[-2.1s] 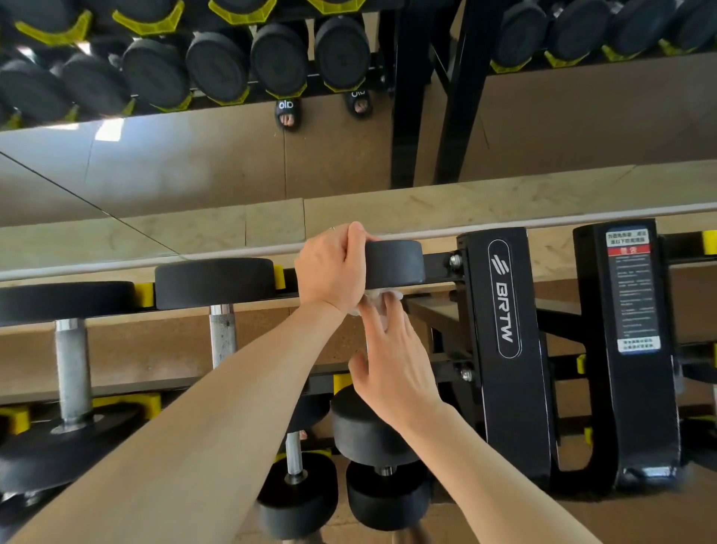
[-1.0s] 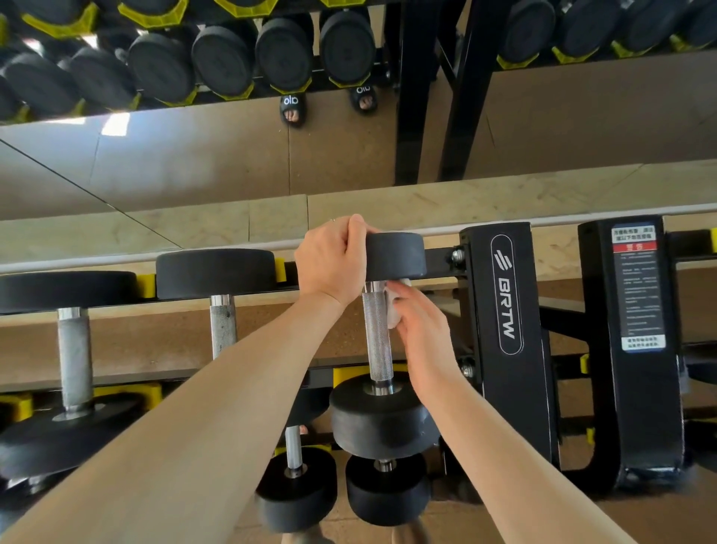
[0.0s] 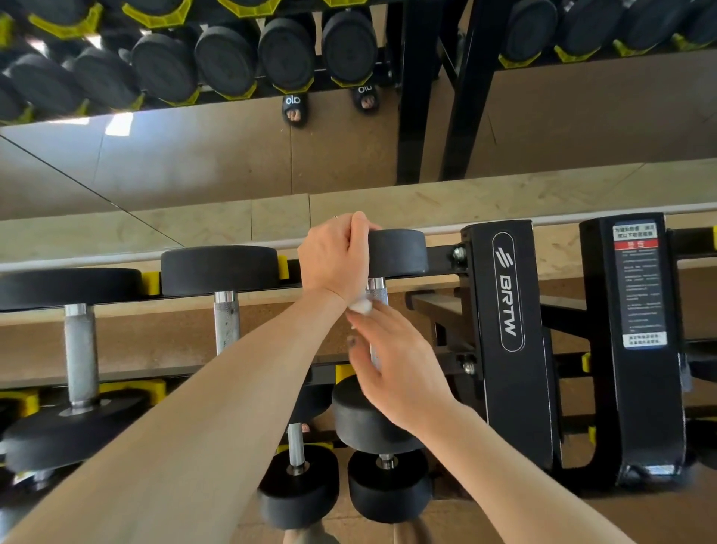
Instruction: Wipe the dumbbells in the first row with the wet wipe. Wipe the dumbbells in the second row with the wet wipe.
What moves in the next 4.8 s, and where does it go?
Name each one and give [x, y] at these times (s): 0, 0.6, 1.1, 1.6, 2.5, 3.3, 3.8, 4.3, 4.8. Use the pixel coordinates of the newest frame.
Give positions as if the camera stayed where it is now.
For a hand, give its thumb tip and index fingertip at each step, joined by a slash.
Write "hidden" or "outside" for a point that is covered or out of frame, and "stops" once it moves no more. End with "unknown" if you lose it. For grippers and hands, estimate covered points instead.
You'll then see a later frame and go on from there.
white wet wipe: [361, 305] [397, 336] [356, 371] [399, 375] [386, 375] [382, 381] [444, 449] [379, 529] [380, 460]
left hand: [353, 215]/[376, 234] [351, 216]/[378, 237] [352, 216]/[379, 235] [352, 215]/[378, 235] [353, 214]/[376, 234] [354, 246]/[347, 231] [356, 371]/[348, 334] [315, 474]/[323, 441] [360, 426]/[352, 392]
right hand: [358, 333]/[350, 307] [406, 318]/[394, 340] [349, 375]/[360, 400] [407, 375]/[398, 395] [346, 405]/[380, 403] [363, 395]/[375, 404] [442, 455]/[433, 442] [380, 516]/[380, 505] [384, 458]/[384, 448]

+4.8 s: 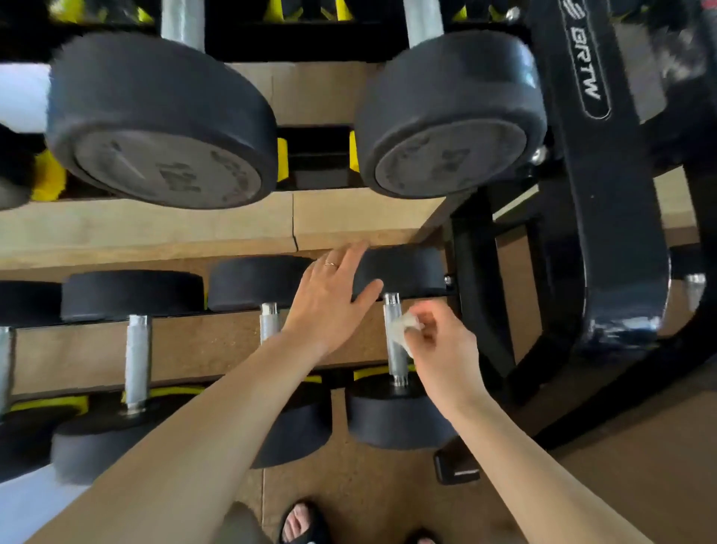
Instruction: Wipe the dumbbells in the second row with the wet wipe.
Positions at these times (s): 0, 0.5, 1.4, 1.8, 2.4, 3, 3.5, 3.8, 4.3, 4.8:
white wet wipe: [404, 329] [386, 304] [397, 307] [403, 311] [390, 309] [407, 310] [374, 357] [376, 376] [385, 376] [409, 371]
left hand: [377, 276]/[364, 234] [375, 261]/[383, 241] [360, 263]/[373, 243] stops
right hand: [411, 323]/[411, 311] [388, 323]/[383, 304] [387, 338]/[393, 301] [385, 339]/[381, 308] [384, 322]/[382, 297] [405, 315]/[392, 308] [392, 357]/[377, 360] [379, 373]/[399, 389] [395, 381]/[388, 388] [409, 373]/[408, 376]

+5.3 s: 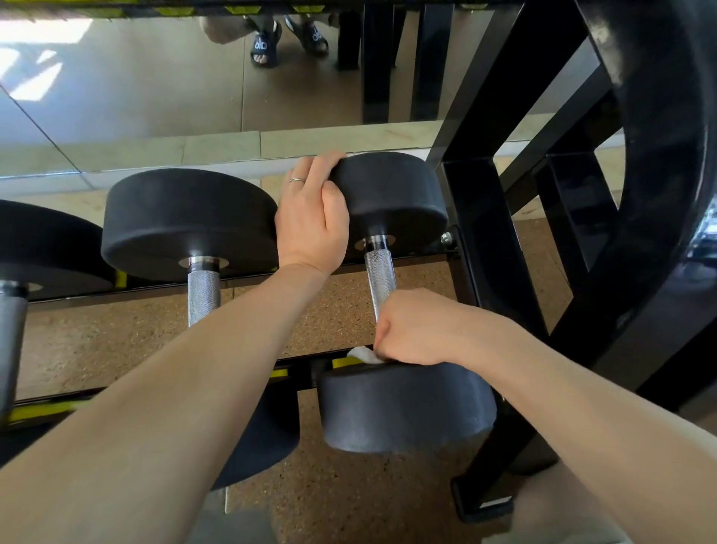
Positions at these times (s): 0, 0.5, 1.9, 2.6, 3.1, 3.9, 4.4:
white wet wipe: [365, 356] [376, 356] [186, 264] [203, 277] [182, 268] [229, 279] [168, 286]
left hand: [322, 183]/[340, 160] [329, 173]/[337, 158] [139, 152]/[193, 165] stops
right hand: [379, 341]/[380, 343] [387, 343]/[374, 346] [166, 301]/[180, 256] [181, 281]/[197, 260] [179, 305]/[183, 264] [231, 284]/[212, 277] [177, 298]/[155, 275]

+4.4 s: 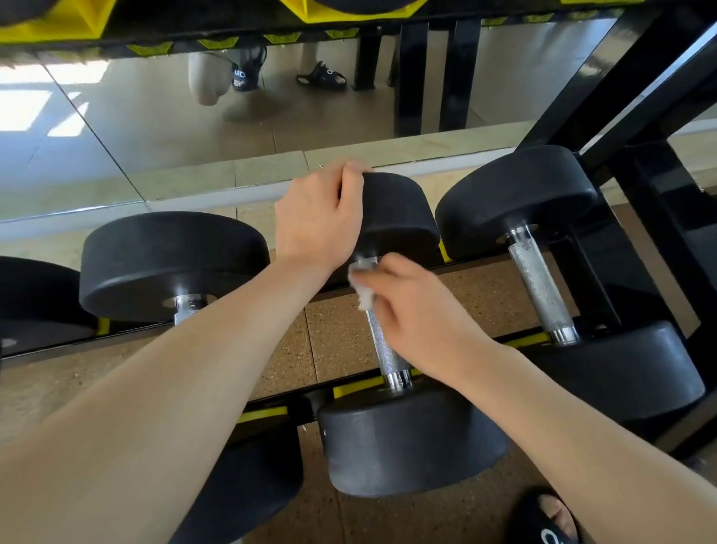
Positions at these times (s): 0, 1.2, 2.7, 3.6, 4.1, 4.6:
white wet wipe: [362, 285] [350, 335] [411, 363] [325, 330] [166, 310] [171, 301]
left hand: [343, 160]/[369, 171] [344, 164]/[370, 171] [345, 163]/[371, 169] [269, 169]/[283, 156] [127, 205]/[147, 235] [110, 214]/[148, 225]
right hand: [373, 295]/[347, 275] [361, 326]/[364, 334] [424, 366]/[443, 372] [338, 329]/[345, 348] [174, 334]/[175, 310] [189, 340]/[178, 307]

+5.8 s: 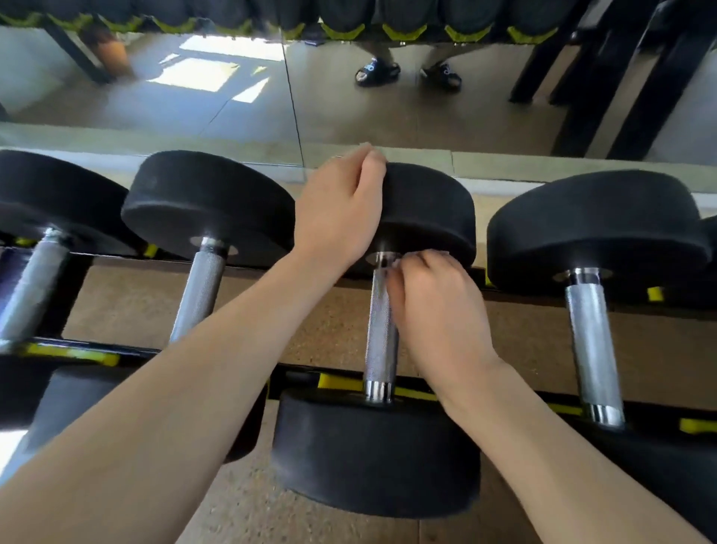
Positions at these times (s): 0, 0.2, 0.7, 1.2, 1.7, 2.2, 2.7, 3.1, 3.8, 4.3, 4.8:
white wet wipe: [394, 264] [392, 262] [383, 277] [375, 289] [403, 272] [397, 279] [406, 293] [384, 319] [384, 366] [353, 383] [334, 381]
right hand: [398, 286]/[402, 282] [395, 274]/[393, 259] [404, 272]/[397, 271] [399, 285]/[385, 272] [404, 275]/[398, 257] [401, 280]/[389, 276] [419, 282]/[398, 282] [390, 314]/[369, 303] [386, 370]/[381, 361] [363, 383]/[351, 398] [381, 382]/[398, 409]

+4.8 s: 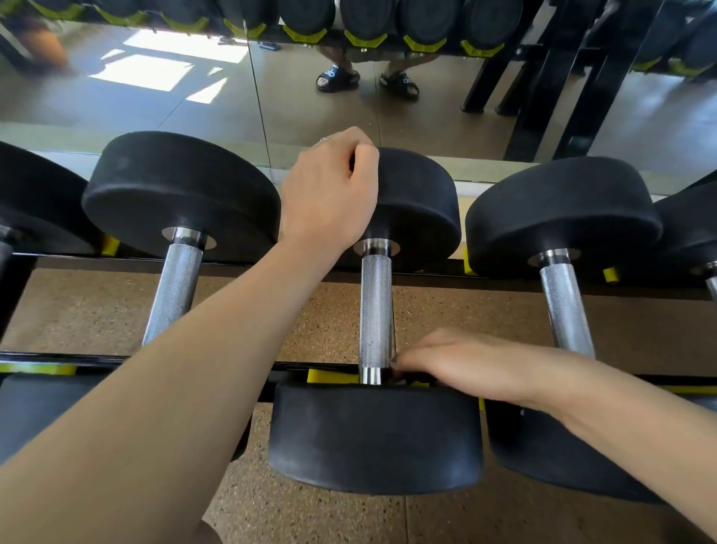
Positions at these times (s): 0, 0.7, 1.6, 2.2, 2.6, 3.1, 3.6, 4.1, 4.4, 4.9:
white wet wipe: [334, 367] [305, 364] [151, 240] [171, 236] [176, 236] [198, 250] [162, 242] [161, 242] [192, 254] [115, 294]
left hand: [354, 142]/[375, 163] [360, 144]/[364, 168] [116, 122]/[163, 137] [126, 118]/[167, 140] [127, 116]/[165, 136] [92, 194]/[103, 164] [85, 194]/[98, 165] [79, 195]/[93, 162] [75, 194]/[92, 161] [84, 196]/[94, 163]
right hand: [382, 364]/[397, 392] [304, 351]/[337, 383] [154, 255]/[168, 254] [158, 247]/[172, 249] [171, 233]/[171, 254] [205, 247]/[194, 248] [164, 259]/[161, 238] [155, 263]/[168, 245] [175, 244]/[172, 249] [119, 287]/[150, 314]

